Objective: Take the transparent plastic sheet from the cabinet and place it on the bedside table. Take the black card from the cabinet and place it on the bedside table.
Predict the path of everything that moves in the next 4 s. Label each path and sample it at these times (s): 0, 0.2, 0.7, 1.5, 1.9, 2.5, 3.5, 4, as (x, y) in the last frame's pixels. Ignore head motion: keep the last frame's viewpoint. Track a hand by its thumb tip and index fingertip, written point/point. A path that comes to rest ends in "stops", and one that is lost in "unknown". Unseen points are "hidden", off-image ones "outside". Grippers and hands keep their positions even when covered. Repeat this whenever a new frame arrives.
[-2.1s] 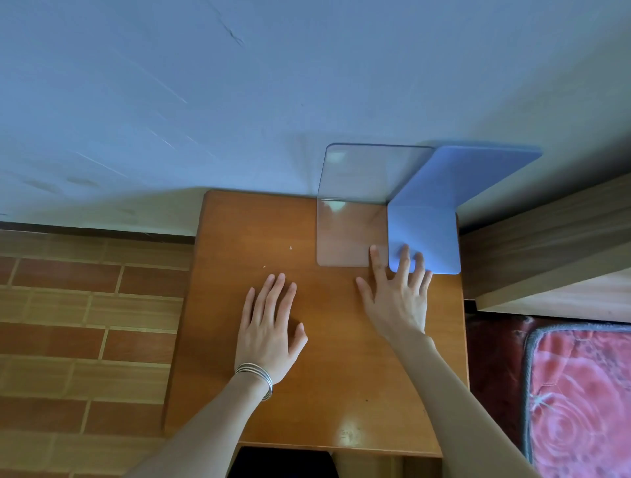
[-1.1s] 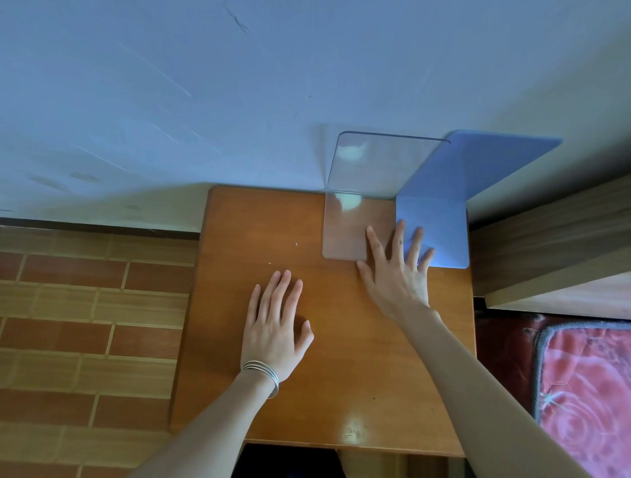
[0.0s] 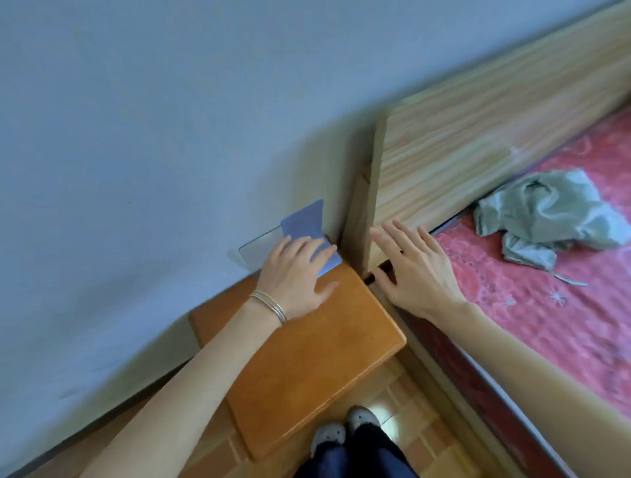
left hand: (334, 282)/(325, 256) (419, 295)/(420, 256) unknown
right hand: (375, 268)/(376, 234) (511, 306)/(511, 261) unknown

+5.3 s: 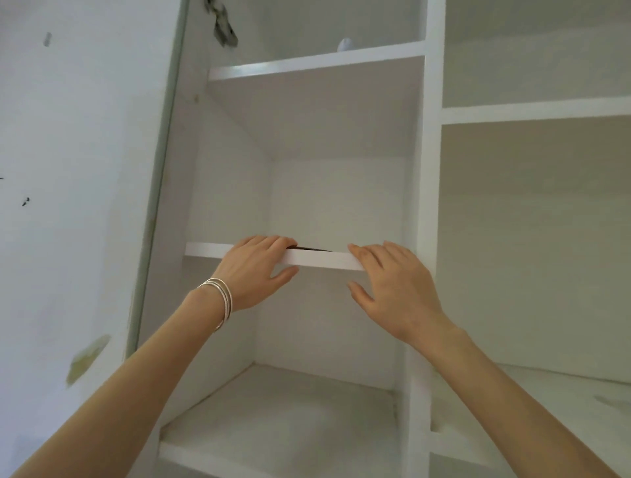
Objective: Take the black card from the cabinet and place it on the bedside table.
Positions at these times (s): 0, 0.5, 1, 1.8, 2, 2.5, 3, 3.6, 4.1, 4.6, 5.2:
black card with gold lettering: (304, 248) (293, 247) (252, 315) hidden hidden hidden hidden hidden hidden hidden hidden
left hand: (297, 266)/(290, 248) (268, 244)/(275, 242) (218, 296)/(225, 287) unknown
right hand: (356, 279)/(360, 251) (357, 279)/(360, 251) (295, 330)/(295, 279) unknown

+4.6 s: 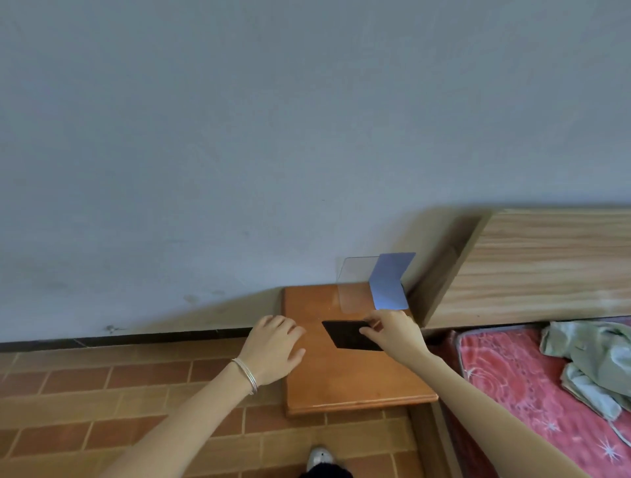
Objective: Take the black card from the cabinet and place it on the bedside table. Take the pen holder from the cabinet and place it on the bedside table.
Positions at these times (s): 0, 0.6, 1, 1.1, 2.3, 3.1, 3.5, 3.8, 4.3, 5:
black card with gold lettering: (351, 334) (325, 293) (321, 314) (321, 313) (328, 295) hidden hidden hidden hidden hidden
left hand: (303, 349)/(300, 342) (311, 322)/(308, 312) (296, 344)/(297, 321) (300, 344)/(301, 320) (315, 325)/(314, 299) (418, 283)/(426, 274) outside unknown
right hand: (360, 323)/(361, 318) (333, 301)/(330, 295) (321, 338)/(317, 325) (318, 337)/(318, 323) (328, 314)/(324, 300) (464, 314)/(472, 300) outside unknown

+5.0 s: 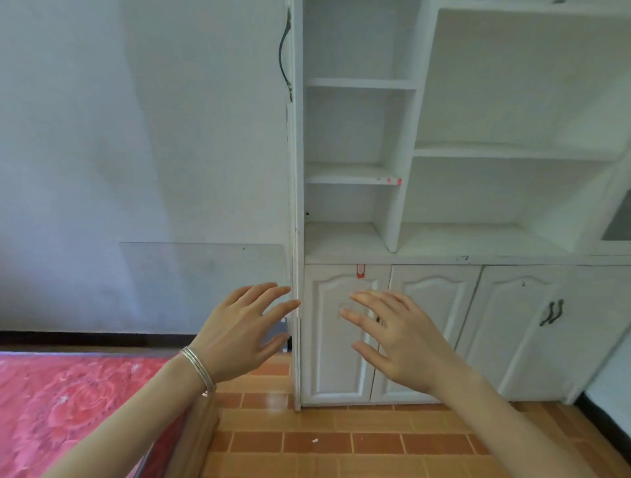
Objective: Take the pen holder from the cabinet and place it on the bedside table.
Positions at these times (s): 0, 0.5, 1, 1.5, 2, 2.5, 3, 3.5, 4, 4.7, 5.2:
white-framed glass cabinet door: (296, 123) (296, 123) (295, 134) (332, 130) (361, 130) (358, 135) (373, 140) hidden hidden hidden hidden
left hand: (288, 334)/(294, 305) (285, 252)/(293, 230) (289, 225)/(299, 195) (344, 218)/(359, 192) (396, 204)/(407, 187) (393, 198)/(405, 176) (416, 194)/(424, 179) (539, 209)/(547, 204) (606, 210)/(611, 204) (598, 174)/(602, 164) (595, 171)/(606, 156)
right hand: (354, 340)/(344, 311) (336, 261)/(330, 244) (334, 229)/(330, 216) (386, 225)/(389, 214) (426, 211)/(427, 203) (417, 202)/(417, 194) (440, 201)/(444, 194) (566, 228)/(570, 218) outside (621, 192)/(613, 183) (616, 187)/(610, 181)

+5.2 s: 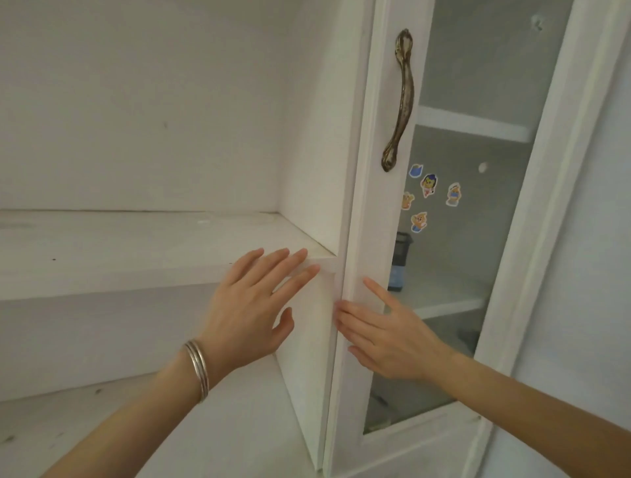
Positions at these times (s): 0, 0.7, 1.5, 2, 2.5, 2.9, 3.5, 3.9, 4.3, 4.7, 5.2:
black mesh pen holder with blue label: (399, 262) (399, 262) (399, 262) (399, 262) (399, 262) (399, 262) (399, 262) (399, 262) (403, 259) (418, 264) (512, 306)
white-framed glass cabinet door: (463, 197) (492, 229) outside outside outside outside outside outside hidden hidden hidden
left hand: (285, 306)/(308, 262) (296, 321)/(308, 276) outside outside (550, 471)/(529, 396) (468, 406)/(459, 357) (414, 333)/(412, 300) (395, 317)/(396, 288) (383, 321)/(389, 294) (381, 335)/(386, 305) (335, 431)/(335, 381)
right hand: (347, 340)/(341, 316) (389, 391)/(401, 363) outside outside outside outside (484, 301)/(469, 269) (425, 244)/(412, 229) (403, 248)/(395, 239) (406, 253)/(398, 243) (482, 284)/(457, 261)

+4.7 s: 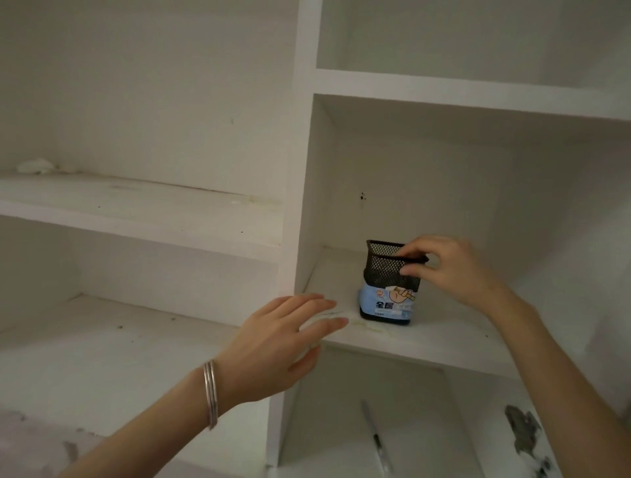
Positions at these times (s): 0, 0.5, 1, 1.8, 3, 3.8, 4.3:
black mesh pen holder with blue label: (391, 282) (297, 310) hidden hidden hidden hidden hidden
left hand: (315, 348)/(340, 319) (178, 403)/(209, 361) unknown
right hand: (400, 268)/(392, 254) (315, 301)/(312, 266) unknown

